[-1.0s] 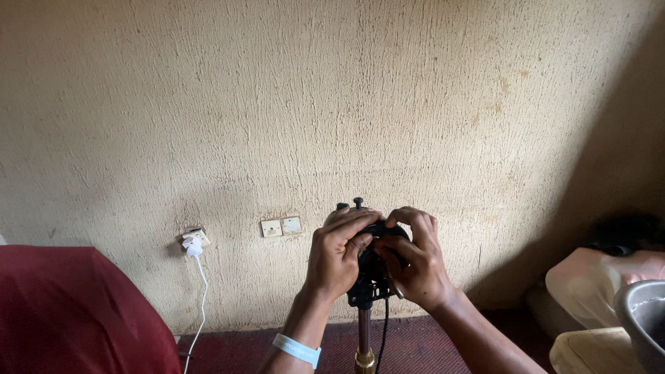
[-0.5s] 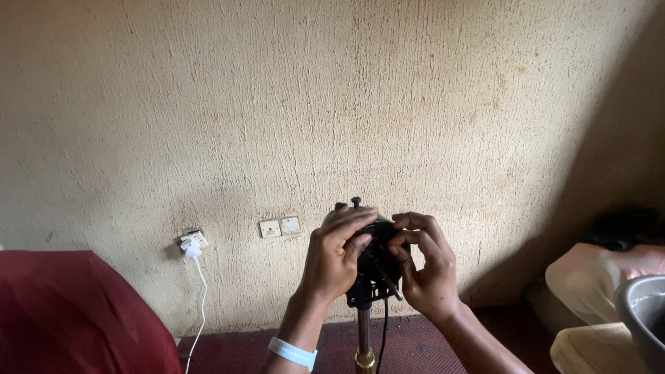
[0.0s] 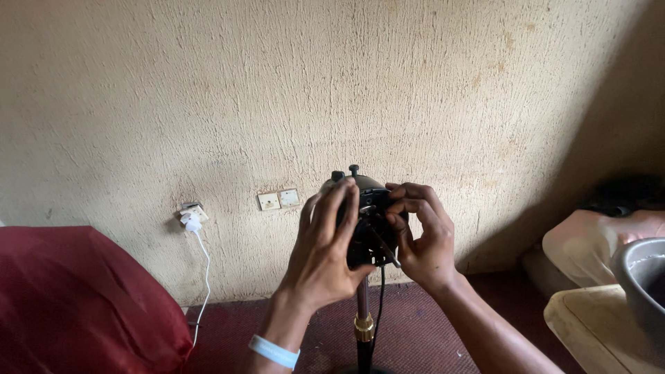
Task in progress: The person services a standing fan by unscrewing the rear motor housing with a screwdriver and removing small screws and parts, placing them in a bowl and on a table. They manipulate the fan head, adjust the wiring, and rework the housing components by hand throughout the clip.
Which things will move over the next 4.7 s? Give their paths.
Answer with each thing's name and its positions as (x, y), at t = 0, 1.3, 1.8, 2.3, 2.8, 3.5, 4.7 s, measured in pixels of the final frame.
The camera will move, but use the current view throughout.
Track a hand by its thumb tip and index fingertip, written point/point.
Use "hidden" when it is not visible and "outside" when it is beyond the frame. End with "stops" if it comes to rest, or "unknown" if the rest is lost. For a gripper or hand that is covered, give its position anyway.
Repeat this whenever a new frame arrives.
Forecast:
left hand: (370, 267)/(353, 188) (368, 273)/(341, 198) (367, 272)/(333, 196) (366, 270)/(337, 197) (370, 271)/(341, 196) (365, 216)/(351, 187) (363, 212)/(351, 188)
right hand: (392, 213)/(392, 207) (380, 221)/(382, 217) (376, 217)/(377, 211) (380, 215)/(374, 209) (380, 213)/(373, 203) (381, 210)/(374, 202) (379, 207)/(372, 200)

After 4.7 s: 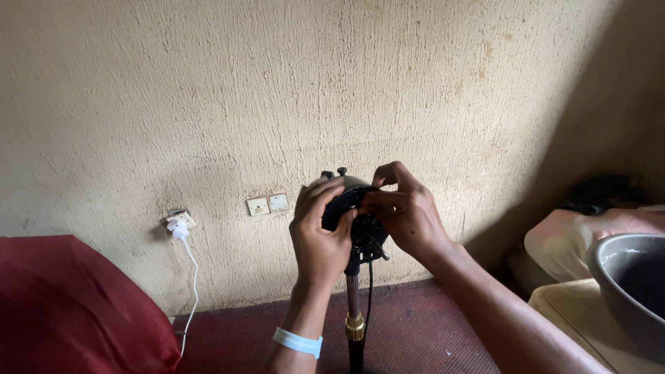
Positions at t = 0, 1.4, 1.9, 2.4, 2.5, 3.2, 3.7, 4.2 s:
red-handled screwdriver: hidden outside outside outside outside (407, 261) (394, 253) (391, 250)
right hand: (369, 206)/(362, 199) outside outside outside outside (423, 287)/(422, 284) (412, 285)/(408, 271) (410, 285)/(403, 270)

